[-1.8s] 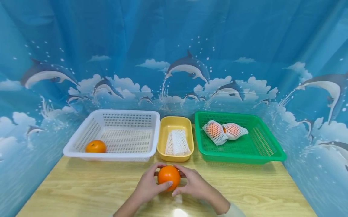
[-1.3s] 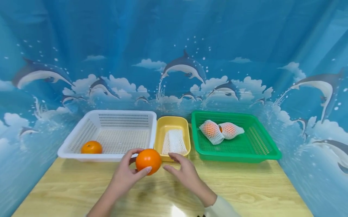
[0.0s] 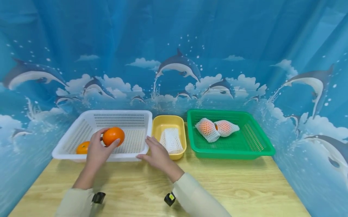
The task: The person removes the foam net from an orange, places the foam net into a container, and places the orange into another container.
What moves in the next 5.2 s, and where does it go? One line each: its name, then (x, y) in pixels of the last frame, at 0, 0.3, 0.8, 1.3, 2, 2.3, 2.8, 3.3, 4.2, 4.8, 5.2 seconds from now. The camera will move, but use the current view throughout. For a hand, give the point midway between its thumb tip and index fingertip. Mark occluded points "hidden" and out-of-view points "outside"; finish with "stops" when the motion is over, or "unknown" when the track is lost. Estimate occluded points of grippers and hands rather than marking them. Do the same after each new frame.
orange: (114, 137) (111, 138) (111, 142) (109, 146) (108, 146) (107, 144) (103, 144) stops
left hand: (112, 134) (111, 135) (111, 138) (109, 143) (109, 142) (108, 139) (116, 132) (132, 135) (171, 134) (193, 137) (199, 140)
right hand: (140, 147) (141, 147) (140, 147) (140, 147) (140, 147) (140, 147) (140, 146) (149, 144) (186, 126) (206, 121) (214, 121)

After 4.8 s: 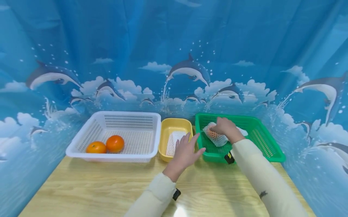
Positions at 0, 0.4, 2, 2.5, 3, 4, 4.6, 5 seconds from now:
left hand: (202, 140) (208, 143) (208, 149) (208, 149) (208, 149) (208, 149) (202, 139) (198, 133)
right hand: (214, 125) (222, 125) unknown

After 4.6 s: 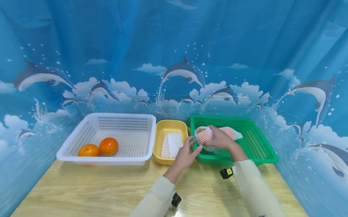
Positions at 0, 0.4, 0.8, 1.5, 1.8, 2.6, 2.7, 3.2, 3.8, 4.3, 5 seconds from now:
orange: (204, 136) (203, 136) (197, 142) (183, 157) (177, 161) (174, 160) (173, 159) (171, 161) (176, 169) (177, 180) (174, 186)
white foam net: (204, 137) (204, 138) (197, 144) (183, 159) (179, 162) (176, 160) (174, 159) (173, 161) (175, 170) (175, 180) (172, 188)
left hand: (197, 140) (193, 135) (191, 138) (179, 153) (178, 158) (169, 154) (168, 153) (164, 154) (162, 160) (171, 177) (172, 183)
right hand: (204, 135) (201, 135) (196, 140) (182, 155) (177, 160) (179, 159) (179, 158) (175, 161) (177, 169) (175, 178) (173, 185)

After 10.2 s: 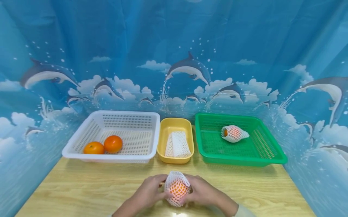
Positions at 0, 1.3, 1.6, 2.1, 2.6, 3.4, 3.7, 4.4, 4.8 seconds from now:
left hand: (172, 189) (169, 193) (169, 193) (177, 191) (176, 192) (173, 191) (180, 189) (177, 192) (172, 191)

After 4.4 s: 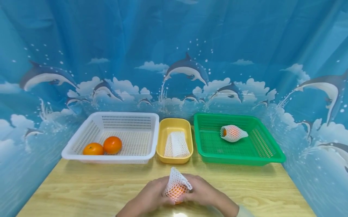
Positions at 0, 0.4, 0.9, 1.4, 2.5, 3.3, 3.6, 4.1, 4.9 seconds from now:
white foam net: (177, 184) (177, 181) (177, 178) (179, 178) (178, 174) (182, 172) (179, 169) (183, 158) (174, 142)
left hand: (177, 192) (171, 191) (170, 187) (177, 184) (171, 183) (179, 183) (178, 184) (174, 189) (173, 192)
right hand: (174, 189) (175, 189) (175, 190) (179, 188) (179, 181) (180, 177) (183, 172) (190, 162) (180, 145)

